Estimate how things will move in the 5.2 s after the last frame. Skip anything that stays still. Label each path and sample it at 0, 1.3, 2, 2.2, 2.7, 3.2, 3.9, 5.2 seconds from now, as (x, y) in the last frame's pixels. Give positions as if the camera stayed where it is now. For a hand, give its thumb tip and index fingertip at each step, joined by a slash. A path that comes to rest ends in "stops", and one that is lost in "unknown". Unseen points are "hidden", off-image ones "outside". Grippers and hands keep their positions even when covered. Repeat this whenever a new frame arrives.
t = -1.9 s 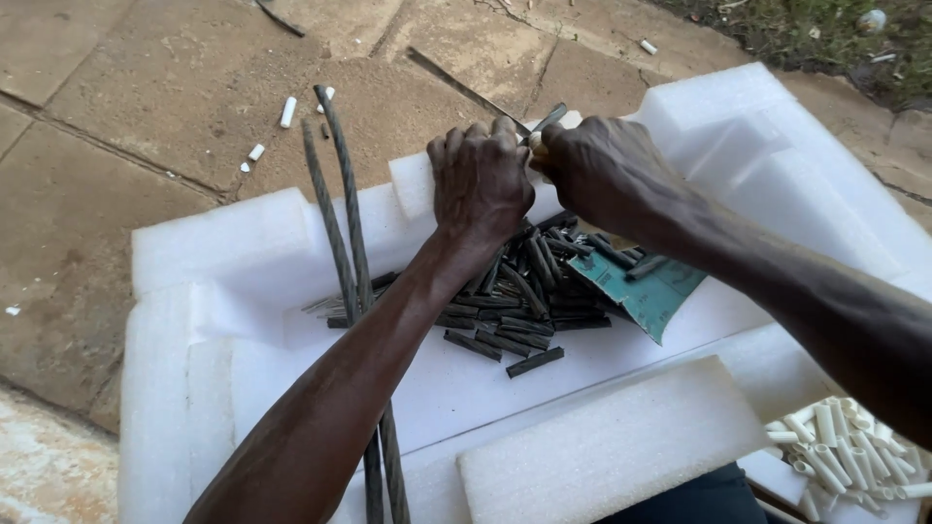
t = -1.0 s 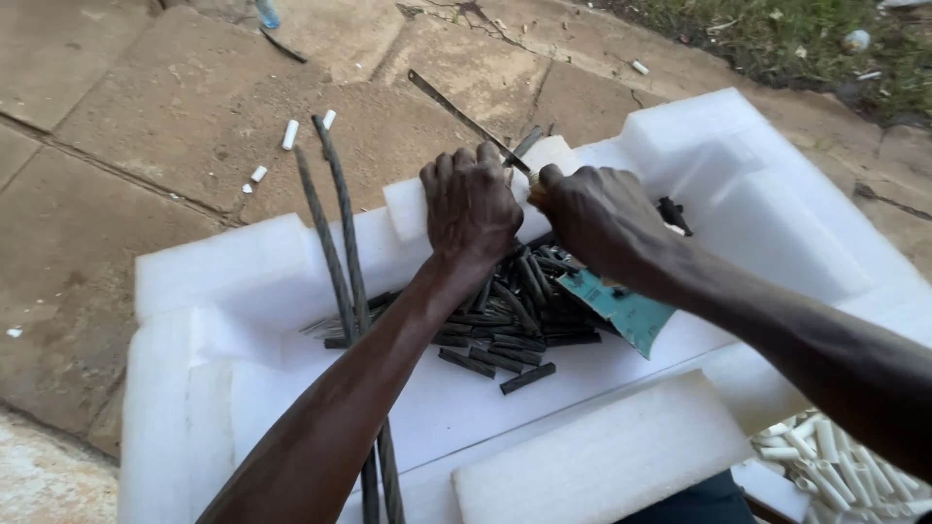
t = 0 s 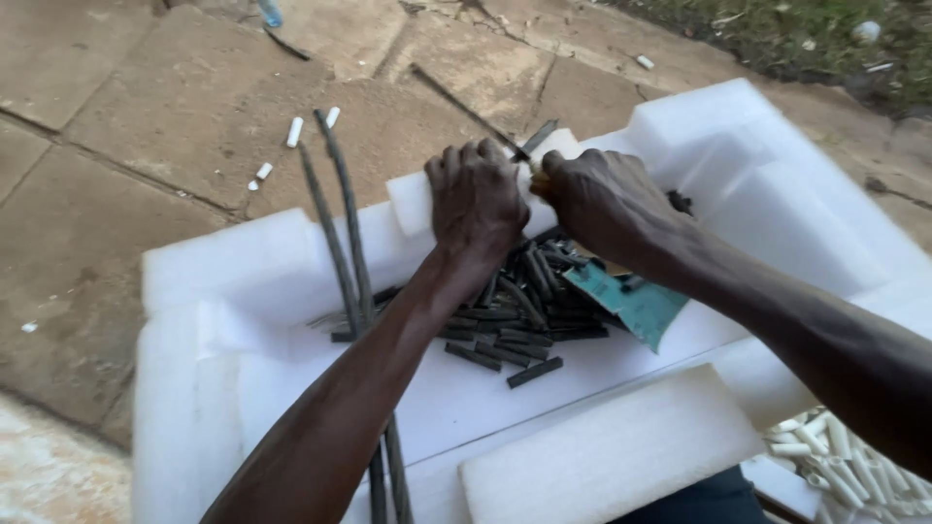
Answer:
hacksaw blade with cloth-wrapped handle: (504, 140) (551, 163) (614, 207) (537, 155) (559, 172) (509, 137) (598, 201) (496, 133)
short dark twisted cable piece: (524, 150) (545, 172) (539, 158) (541, 148) (537, 154) (535, 147) (533, 153) (523, 141)
left hand: (514, 178)/(492, 160) (545, 176)/(497, 153) (530, 160)/(510, 137) (528, 177)/(517, 163) (520, 165)/(506, 155) (519, 176)/(510, 161) (503, 171)/(510, 158) (503, 174)/(503, 165)
right hand: (544, 187)/(563, 193) (600, 232)/(609, 225) (677, 285)/(689, 280) (580, 215)/(597, 220) (604, 243)/(613, 244) (556, 200)/(567, 205) (653, 277)/(667, 278) (543, 198)/(556, 196)

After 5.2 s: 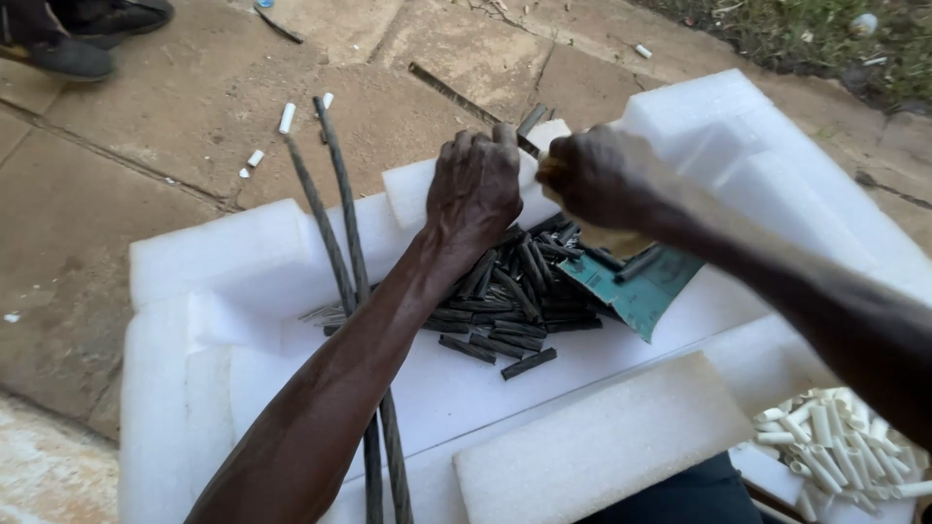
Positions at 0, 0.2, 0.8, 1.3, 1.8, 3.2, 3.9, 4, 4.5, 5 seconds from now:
hacksaw blade with cloth-wrapped handle: (495, 122) (532, 138) (526, 145) (562, 168) (508, 134) (548, 93) (483, 141) (481, 176) (502, 127) (438, 194)
short dark twisted cable piece: (523, 131) (530, 143) (527, 130) (532, 139) (523, 131) (522, 124) (504, 243) (517, 238) (468, 229) (449, 231)
left hand: (502, 164)/(502, 156) (508, 160)/(505, 153) (510, 169)/(508, 155) (514, 153)/(503, 147) (507, 163)/(498, 155) (518, 142)/(506, 135) (516, 256)/(513, 233) (533, 249)/(527, 231) (482, 241)/(477, 223) (467, 234)/(450, 237)
right hand: (542, 189)/(555, 188) (567, 196)/(580, 201) (552, 197)/(573, 193) (600, 231)/(610, 241) (544, 181)/(562, 185) (577, 134)/(579, 162) (541, 179)/(512, 220) (536, 190)/(537, 233) (548, 194)/(546, 189) (520, 258)/(527, 252)

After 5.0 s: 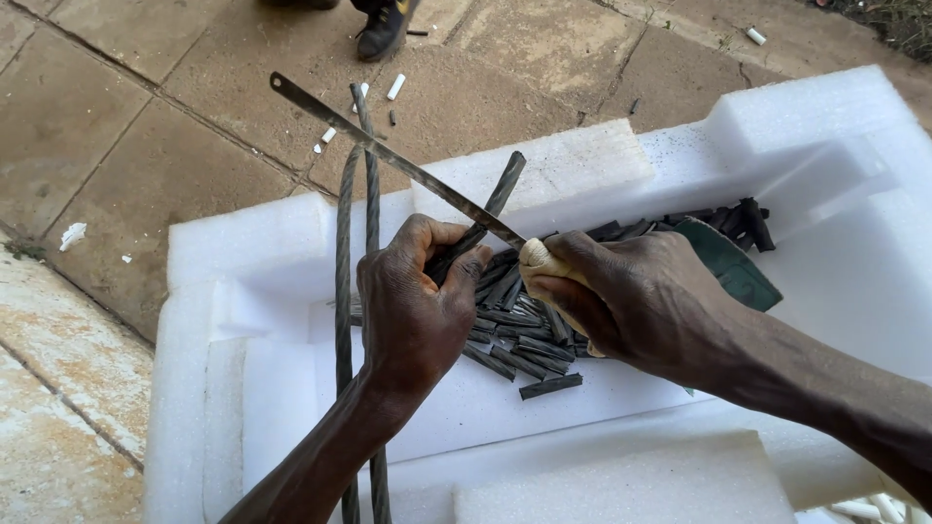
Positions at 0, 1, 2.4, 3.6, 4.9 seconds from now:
hacksaw blade with cloth-wrapped handle: (459, 202) (466, 202) (479, 215) (473, 219) (501, 160)
short dark twisted cable piece: (469, 242) (504, 247) (520, 258) (495, 246) (478, 229)
left hand: (488, 247)/(469, 248) (493, 252)/(491, 250) (505, 264)/(505, 262) (487, 257)/(489, 246) (483, 232)/(493, 241)
right hand: (539, 282)/(550, 275) (536, 279)/(568, 270) (542, 286)/(581, 295) (538, 292)/(594, 309) (543, 238)/(567, 249)

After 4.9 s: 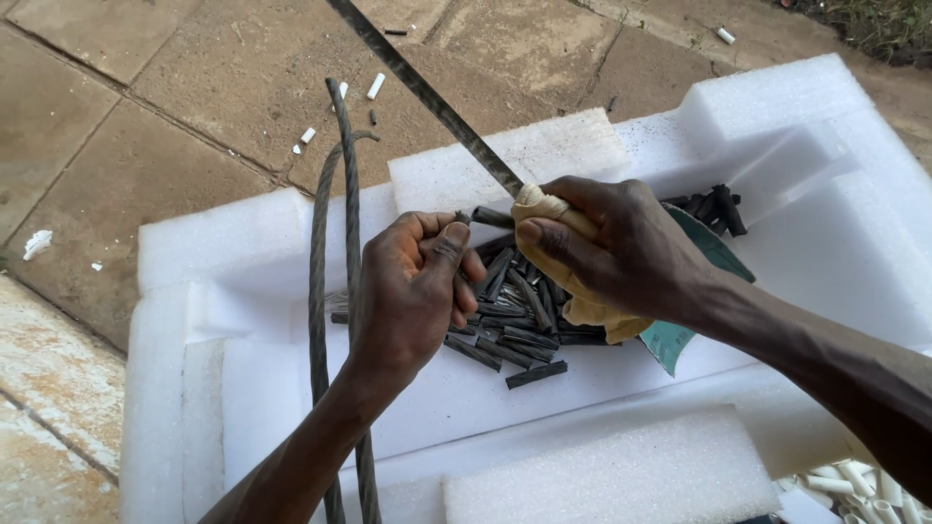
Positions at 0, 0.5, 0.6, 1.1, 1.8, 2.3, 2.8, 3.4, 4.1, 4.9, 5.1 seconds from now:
hacksaw blade with cloth-wrapped handle: (481, 151) (454, 210) (455, 214) (459, 223) (463, 203) (452, 199) (453, 199) (456, 202) (464, 210) (466, 216) (528, 150)
short dark twisted cable piece: (460, 221) (444, 218) (447, 222) (452, 229) (444, 267) (447, 267) (473, 249) (463, 272) (482, 281) (448, 300) (455, 294)
left hand: (465, 223)/(475, 233) (442, 215)/(453, 230) (445, 223)/(459, 235) (448, 232)/(462, 241) (439, 226)/(462, 246) (449, 219)/(459, 246) (466, 232)/(485, 253) (459, 231)/(472, 249) (479, 256)/(495, 269) (467, 245)/(486, 254) (479, 240)/(481, 267)
right hand: (525, 227)/(548, 239) (512, 285)/(544, 275) (515, 289)/(549, 279) (517, 294)/(530, 291) (515, 282)/(518, 278) (516, 285)/(547, 286) (510, 287)/(540, 277) (516, 291)/(543, 284) (515, 276)/(542, 288) (517, 294)/(551, 303) (548, 211)/(555, 227)

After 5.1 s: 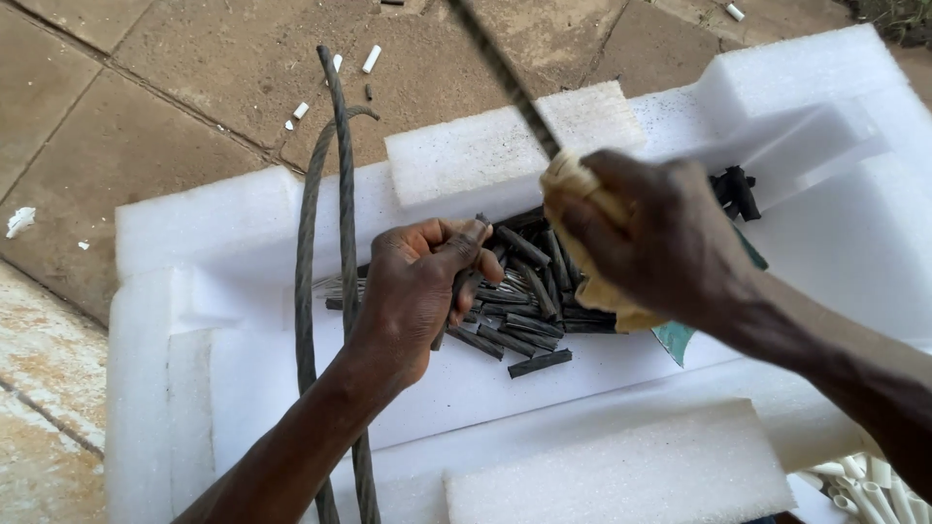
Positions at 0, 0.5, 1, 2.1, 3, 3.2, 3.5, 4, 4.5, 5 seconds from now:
hacksaw blade with cloth-wrapped handle: (539, 128) (502, 156) (586, 65) (512, 132) (552, 145) (553, 141) (521, 109) (576, 153) (539, 130) (504, 95)
short dark twisted cable piece: (459, 282) (485, 253) (516, 172) (495, 128) (537, 130) (534, 129) (534, 126) stops
left hand: (484, 225)/(486, 253) (515, 254)/(528, 218) (511, 184)/(514, 177) (492, 140)/(480, 138) (526, 138)/(508, 136) (525, 137)/(509, 132) (529, 139)/(510, 136) (490, 150)/(501, 135) (522, 137)/(504, 131) (530, 134)/(507, 129)
right hand: (559, 195)/(566, 212) (518, 234)/(531, 250) (572, 119)/(590, 169) (553, 199)/(573, 192) (598, 220)/(622, 215) (604, 210)/(628, 219) (561, 195)/(586, 197) (631, 240)/(660, 253) (578, 207)/(618, 217) (538, 159)/(572, 168)

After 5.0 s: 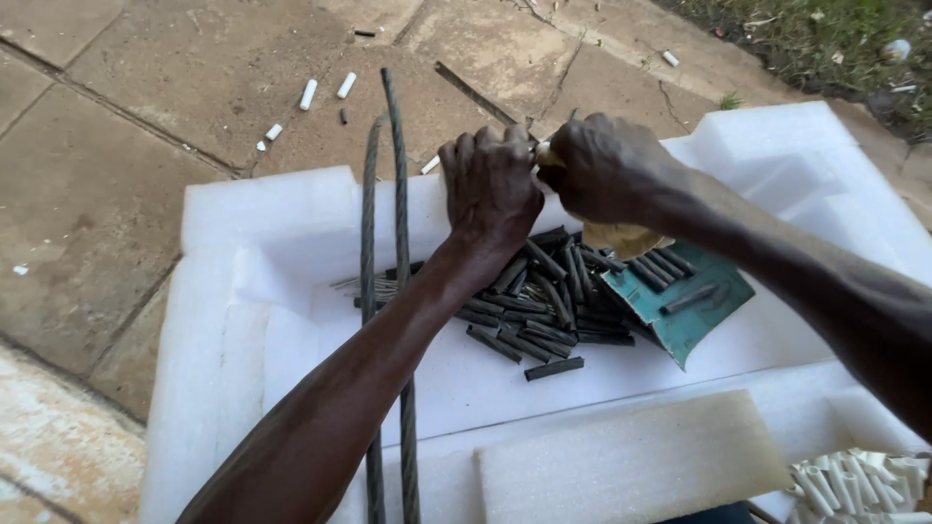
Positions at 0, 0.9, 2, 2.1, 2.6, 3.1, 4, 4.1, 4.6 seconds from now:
hacksaw blade with cloth-wrapped handle: (517, 125) (551, 155) (533, 140) (535, 145) (565, 173) (592, 209) (556, 162) (527, 145) (604, 210)
left hand: (538, 159)/(518, 154) (531, 157)/(519, 153) (528, 154)/(515, 152) (527, 151)/(512, 150) (533, 157)/(527, 154) (505, 155)/(518, 139) (533, 159)/(524, 157) (525, 159)/(515, 151) (533, 145)/(524, 138)
right hand: (547, 180)/(576, 188) (582, 229)/(606, 233) (555, 210)/(572, 219) (558, 206)/(582, 209) (599, 248)/(614, 256) (630, 286)/(657, 303) (583, 230)/(616, 237) (548, 198)/(572, 204) (634, 283)/(660, 309)

